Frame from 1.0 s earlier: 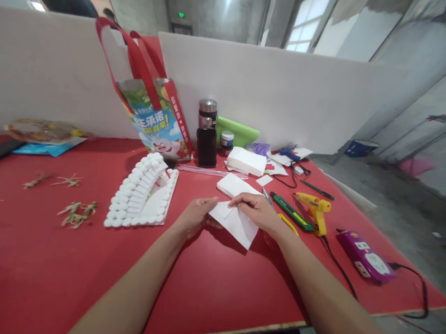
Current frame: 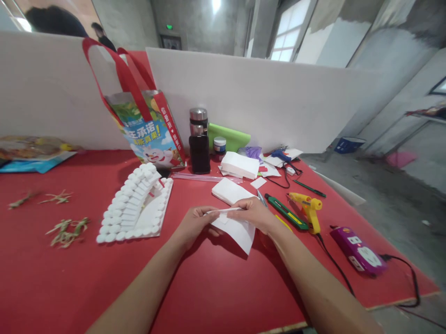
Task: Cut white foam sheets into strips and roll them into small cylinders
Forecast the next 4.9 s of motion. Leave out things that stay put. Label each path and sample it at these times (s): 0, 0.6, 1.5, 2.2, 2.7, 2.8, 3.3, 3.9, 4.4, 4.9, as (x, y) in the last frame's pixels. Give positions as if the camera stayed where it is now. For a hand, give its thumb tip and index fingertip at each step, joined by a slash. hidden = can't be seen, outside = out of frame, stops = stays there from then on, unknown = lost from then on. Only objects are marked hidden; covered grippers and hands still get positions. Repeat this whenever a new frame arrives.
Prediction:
white tissue-like sheet: (236, 226) (238, 220) (239, 220) (240, 226) (238, 228) (238, 229) (239, 218) (238, 213) (246, 232) (251, 234)
left hand: (223, 213)/(223, 217) (220, 210)/(224, 206) (213, 216)/(221, 211) (224, 219)/(227, 220) (226, 219)/(227, 222) (226, 219)/(228, 222) (222, 216)/(227, 210) (219, 212)/(221, 211) (226, 220)/(225, 221) (228, 221)/(221, 218)
right hand: (226, 216)/(230, 216) (236, 207)/(236, 204) (238, 210)/(232, 207) (240, 217)/(232, 215) (235, 218)/(230, 213) (233, 219)/(230, 216) (237, 214)/(231, 209) (265, 188)/(260, 187) (223, 226)/(226, 227) (221, 220)/(231, 225)

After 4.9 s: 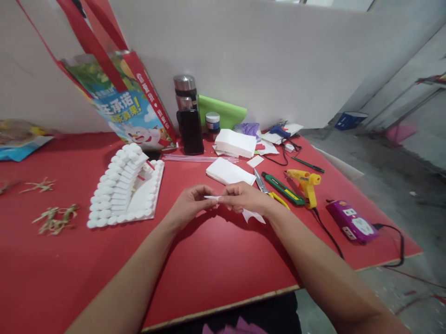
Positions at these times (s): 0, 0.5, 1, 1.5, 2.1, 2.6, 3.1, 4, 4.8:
white tissue-like sheet: (245, 212) (247, 214) (245, 211) (248, 210) (250, 213) (249, 215) (246, 212) (219, 196) (220, 192)
left hand: (220, 201)/(214, 198) (213, 196)/(216, 202) (217, 196)/(214, 197) (213, 195)/(218, 199) (216, 197)/(217, 200) (213, 195)/(214, 198) (221, 197)/(218, 192) (220, 198)/(215, 201) (211, 184)/(217, 196)
right hand: (214, 200)/(224, 204) (218, 198)/(229, 198) (219, 195)/(224, 197) (221, 195)/(225, 202) (217, 200)/(227, 201) (218, 197)/(227, 198) (221, 193)/(226, 196) (220, 200)/(225, 203) (222, 193)/(224, 196)

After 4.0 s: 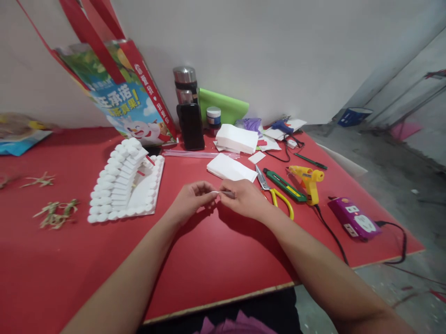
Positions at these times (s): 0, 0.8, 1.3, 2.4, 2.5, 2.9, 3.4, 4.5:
white tissue-like sheet: (220, 192) (220, 187) (215, 190) (235, 217) (236, 217) (231, 212) (233, 212) (233, 210)
left hand: (221, 194)/(215, 197) (212, 179)/(218, 192) (215, 191)/(215, 196) (217, 189)/(215, 195) (216, 189)/(214, 194) (214, 190)/(217, 192) (216, 189)/(219, 191) (215, 189)/(221, 189)
right hand: (221, 196)/(226, 199) (222, 189)/(225, 192) (221, 190)/(220, 194) (219, 191)/(223, 197) (219, 192)/(223, 198) (216, 186)/(221, 192) (218, 186)/(222, 190) (216, 184)/(222, 188)

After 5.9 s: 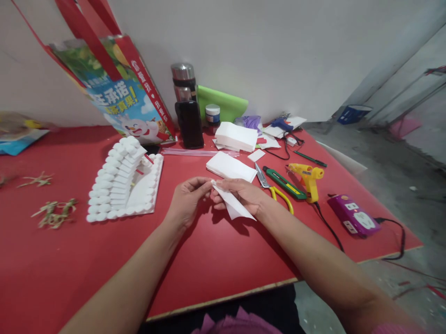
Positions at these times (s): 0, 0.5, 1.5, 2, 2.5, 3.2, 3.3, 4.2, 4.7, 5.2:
left hand: (215, 183)/(211, 185) (217, 184)/(213, 186) (214, 186)/(221, 187) (219, 185)/(218, 188) (220, 186)/(219, 188) (216, 185)/(215, 185) (217, 186)/(217, 186) (218, 185)/(216, 186) (217, 185)/(214, 186) (221, 187)/(218, 188)
right hand: (214, 184)/(213, 188) (213, 185)/(219, 188) (212, 181)/(220, 187) (216, 186)/(219, 189) (217, 185)/(220, 187) (220, 178)/(212, 187) (218, 180)/(211, 186) (215, 185)/(224, 190) stops

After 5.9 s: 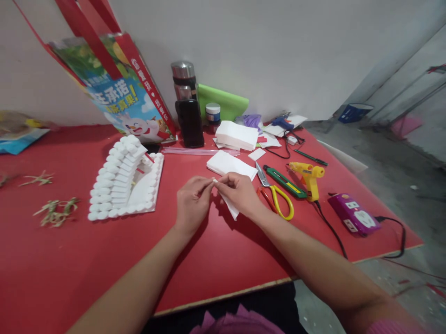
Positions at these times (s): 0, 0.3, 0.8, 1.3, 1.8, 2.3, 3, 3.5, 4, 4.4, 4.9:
white tissue-like sheet: (231, 206) (233, 203) (235, 199) (234, 198) (233, 199) (233, 196) (216, 184) (220, 182) (220, 184) (220, 186) (228, 196)
right hand: (212, 182)/(219, 188) (216, 180)/(221, 184) (218, 184)/(221, 188) (218, 184)/(218, 188) (221, 178)/(221, 185) (219, 178)/(218, 187) (216, 185)/(217, 197) (222, 183)/(219, 192) (221, 185)/(219, 195) (222, 186)/(220, 195) (218, 180)/(216, 192)

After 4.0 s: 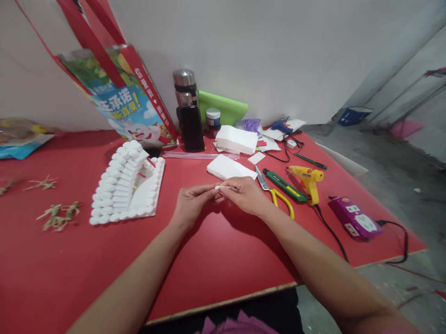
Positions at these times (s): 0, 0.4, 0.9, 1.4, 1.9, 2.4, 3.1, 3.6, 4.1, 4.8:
white tissue-like sheet: (220, 188) (220, 190) (228, 200) (231, 197) (231, 194) (228, 193) (233, 195) (218, 189) (216, 189) (220, 190)
right hand: (221, 189)/(219, 199) (222, 190)/(220, 199) (218, 184)/(217, 196) (218, 186)/(217, 193) (221, 176)/(216, 189) (222, 194)/(219, 199) (219, 185)/(220, 192) (215, 189)/(218, 197) (219, 192)/(221, 202) (224, 190)/(225, 201)

